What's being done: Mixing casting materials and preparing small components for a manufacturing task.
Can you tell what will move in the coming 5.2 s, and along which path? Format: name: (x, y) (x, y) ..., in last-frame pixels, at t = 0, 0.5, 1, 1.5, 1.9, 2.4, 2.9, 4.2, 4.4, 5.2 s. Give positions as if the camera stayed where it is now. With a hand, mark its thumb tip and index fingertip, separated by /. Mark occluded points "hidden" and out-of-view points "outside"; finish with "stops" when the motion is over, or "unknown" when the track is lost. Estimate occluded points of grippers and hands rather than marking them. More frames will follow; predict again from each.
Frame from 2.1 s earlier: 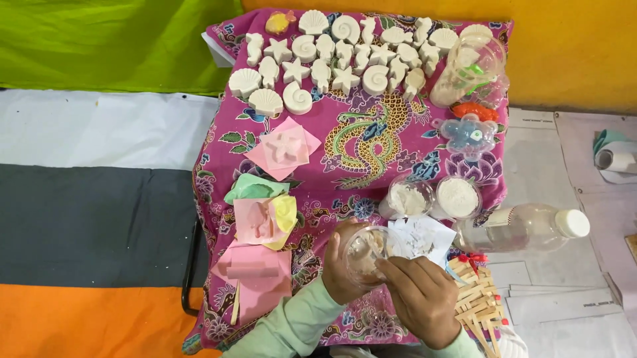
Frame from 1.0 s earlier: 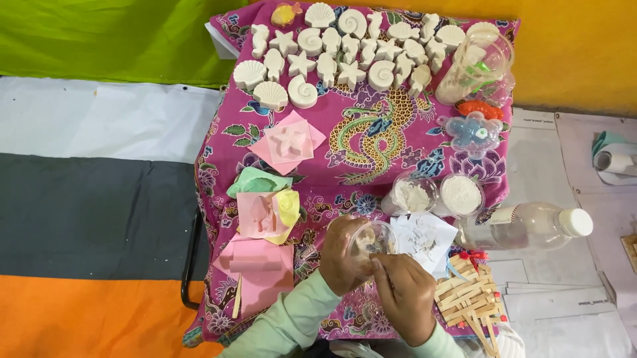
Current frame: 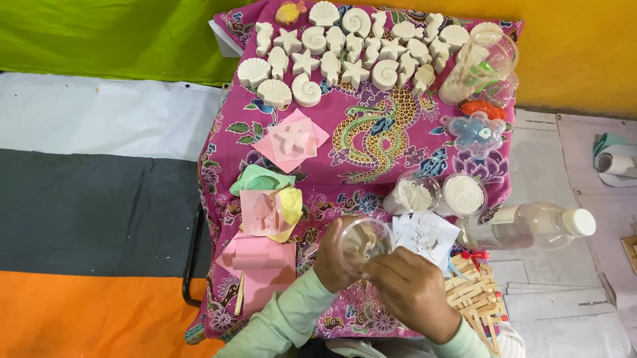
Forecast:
clear plastic mixing cup: (364, 247) (373, 244) (368, 244) (368, 246) (367, 245) (366, 252) (378, 257) (381, 245) (377, 245) (376, 239)
wooden stirring stick: (364, 249) (376, 245) (369, 242) (369, 246) (365, 251) (370, 255) (389, 269) (392, 242) (391, 243) (385, 245)
left hand: (375, 264)/(341, 225) (388, 249)/(360, 232) (378, 247)/(350, 229) (376, 246)/(350, 231) (376, 251)/(351, 229) (382, 271)/(355, 228) (392, 280)/(376, 235) (404, 256)/(377, 233) (397, 256)/(374, 234) (393, 245)/(375, 236)
right hand: (371, 269)/(364, 268) (384, 252)/(379, 252) (388, 251)/(378, 250) (377, 250)/(373, 248) (378, 256)/(374, 255) (376, 278)/(371, 275) (400, 279)/(396, 276) (414, 252)/(406, 251) (396, 258)/(386, 256) (402, 245)/(391, 251)

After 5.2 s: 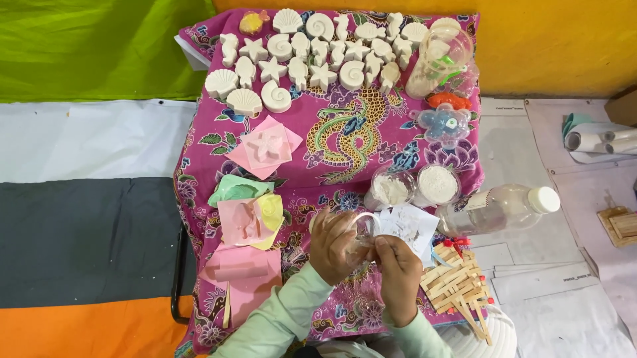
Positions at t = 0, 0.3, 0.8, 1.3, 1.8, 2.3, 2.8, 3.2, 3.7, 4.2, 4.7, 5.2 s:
clear plastic mixing cup: (353, 237) (349, 236) (344, 239) (343, 237) (344, 238) (344, 240) (339, 248) (342, 258) (344, 260) (347, 241) (354, 250) (354, 252)
wooden stirring stick: (364, 242) (361, 235) (343, 251) (356, 241) (349, 237) (353, 245) (337, 256) (342, 252) (348, 247) (352, 244) (359, 242) (359, 244)
left hand: (371, 241)/(351, 234) (371, 240)/(336, 227) (357, 247)/(333, 232) (361, 242)/(341, 236) (360, 238)/(333, 234) (363, 248)/(336, 241) (359, 265)/(334, 240) (355, 285)/(341, 242) (357, 285)/(354, 243) (360, 263)/(346, 218) (356, 259)/(344, 224) (355, 259)/(343, 224)
right hand: (381, 240)/(371, 247) (386, 239)/(373, 243) (358, 262)/(348, 259) (370, 243)/(360, 246) (365, 241)/(359, 241) (368, 243)/(359, 247) (345, 271)/(339, 273) (349, 276)/(343, 271) (358, 263)/(352, 267) (367, 248)/(358, 253) (369, 248)/(368, 249) (373, 248)/(371, 254)

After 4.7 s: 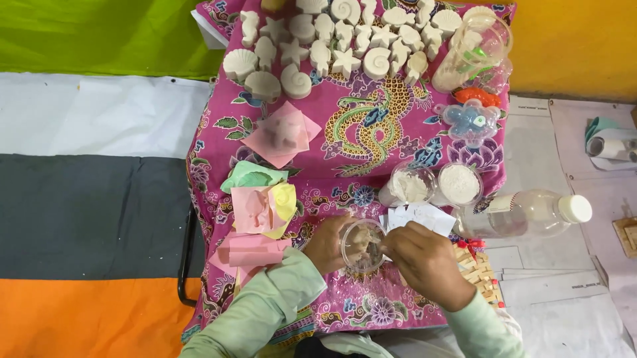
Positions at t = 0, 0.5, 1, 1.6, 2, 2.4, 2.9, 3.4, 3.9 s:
clear plastic mixing cup: (363, 246) (363, 248) (359, 241) (360, 248) (355, 239) stops
wooden stirring stick: (372, 240) (372, 242) (361, 240) (360, 247) (349, 244) (352, 241) (355, 240) (348, 248) (347, 247)
left hand: (365, 254)/(355, 218) (363, 254)/(353, 218) (366, 255)/(356, 217) (365, 259)/(355, 220) (361, 259)/(345, 213) (364, 262)/(358, 214) (368, 258)/(363, 232) (360, 254)/(350, 217) (364, 258)/(361, 221)
right hand: (383, 247)/(382, 248) (386, 246)/(385, 253) (377, 244)/(373, 252) (366, 247)/(371, 254) (361, 249)/(360, 250) (362, 246)/(356, 250) (365, 239)/(361, 244) (356, 248)/(357, 248) (356, 248)/(358, 249)

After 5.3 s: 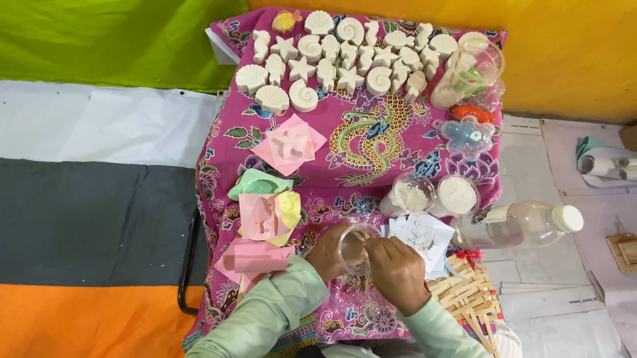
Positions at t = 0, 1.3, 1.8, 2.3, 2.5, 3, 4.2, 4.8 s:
green seahorse mold: hidden hidden hidden hidden hidden (266, 193) (241, 179) (399, 283)
green mold with rounded cavity: (260, 185) (260, 185) (260, 185) (260, 185) (260, 184) (270, 205) (260, 206) (260, 206)
small pink square mold: (259, 216) (253, 213) (265, 220) (262, 263) (257, 266) (261, 264) (260, 240) (285, 238)
left hand: (363, 260)/(352, 226) (286, 236)/(272, 221) (258, 228)/(256, 216) (240, 234)/(240, 222) (242, 194)/(231, 180) (252, 232)/(260, 226) (223, 183)/(216, 177) (307, 256)/(303, 248)
right hand: (371, 244)/(368, 247) (376, 261)/(385, 226) (353, 287)/(360, 273) (287, 265)/(272, 244) (286, 267)/(270, 250) (293, 252)/(264, 221) (280, 245)/(280, 227) (386, 300)/(394, 282)

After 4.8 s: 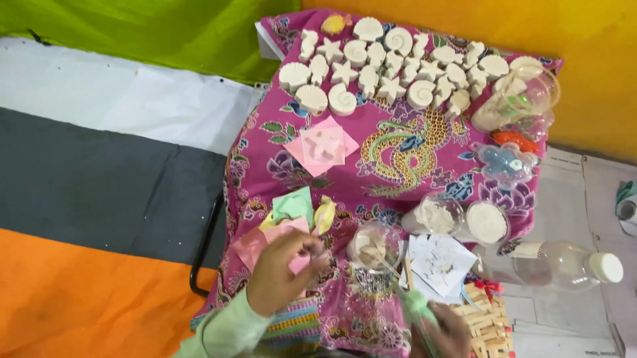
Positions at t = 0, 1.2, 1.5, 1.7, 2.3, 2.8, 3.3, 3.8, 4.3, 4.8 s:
clear plastic mixing cup: (375, 248) (375, 248) (375, 248) (375, 248) (377, 251) (351, 239) (319, 252) (332, 256) (317, 255) (312, 256)
wooden stirring stick: (384, 264) (384, 264) (384, 264) (384, 264) (389, 264) (365, 257) (298, 268) (312, 272) (294, 273) (289, 273)
green seahorse mold: (416, 306) (384, 306) (375, 301) (374, 301) (367, 300) (383, 282) (366, 250) (365, 249) (377, 255) (373, 247)
yellow mold: (322, 215) (310, 194) (314, 196) stops
left hand: (329, 263)/(324, 255) (323, 218)/(298, 193) (329, 226)/(309, 195) (361, 270)/(344, 216) (386, 276)/(351, 215) (383, 255)/(318, 209) (348, 281)/(281, 220) (364, 283)/(300, 221) (347, 286)/(282, 225) (342, 283)/(276, 222)
right hand: (401, 322)/(412, 304) (399, 307)/(401, 297) (391, 301)/(391, 292) (389, 299)/(395, 290) (381, 300)/(390, 289) (393, 293)/(398, 293) (373, 262)/(384, 263) (376, 262)/(385, 250) (379, 266)/(382, 263) (391, 259)/(394, 251)

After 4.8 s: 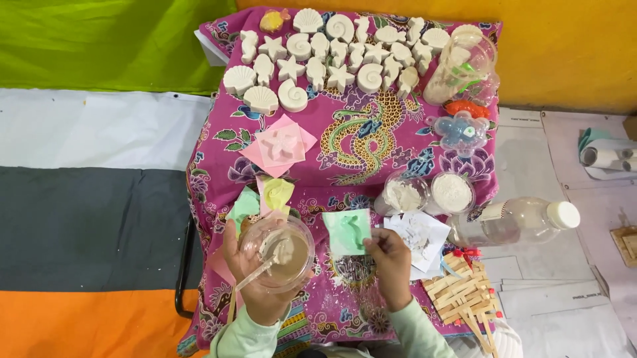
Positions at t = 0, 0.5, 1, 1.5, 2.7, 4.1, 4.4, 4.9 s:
clear plastic mixing cup: (277, 254) (284, 251) (305, 250) (344, 264) (350, 250) (338, 242) (334, 237) (329, 234)
wooden stirring stick: (255, 274) (263, 271) (288, 268) (333, 279) (351, 264) (355, 253) (359, 245) (341, 244)
left hand: (309, 275)/(231, 225) (316, 271)/(244, 221) (336, 269)/(283, 223) (352, 283)/(321, 256) (361, 262)/(344, 243) (354, 246)/(345, 236) (351, 244)/(326, 224) (353, 245)/(321, 222)
right hand: (366, 241)/(369, 233) (357, 241)/(363, 227) (365, 243)/(366, 234) (332, 308)/(331, 287) (362, 270)/(355, 271) (376, 251)/(366, 250) (385, 246)/(374, 246) (356, 252)/(349, 247)

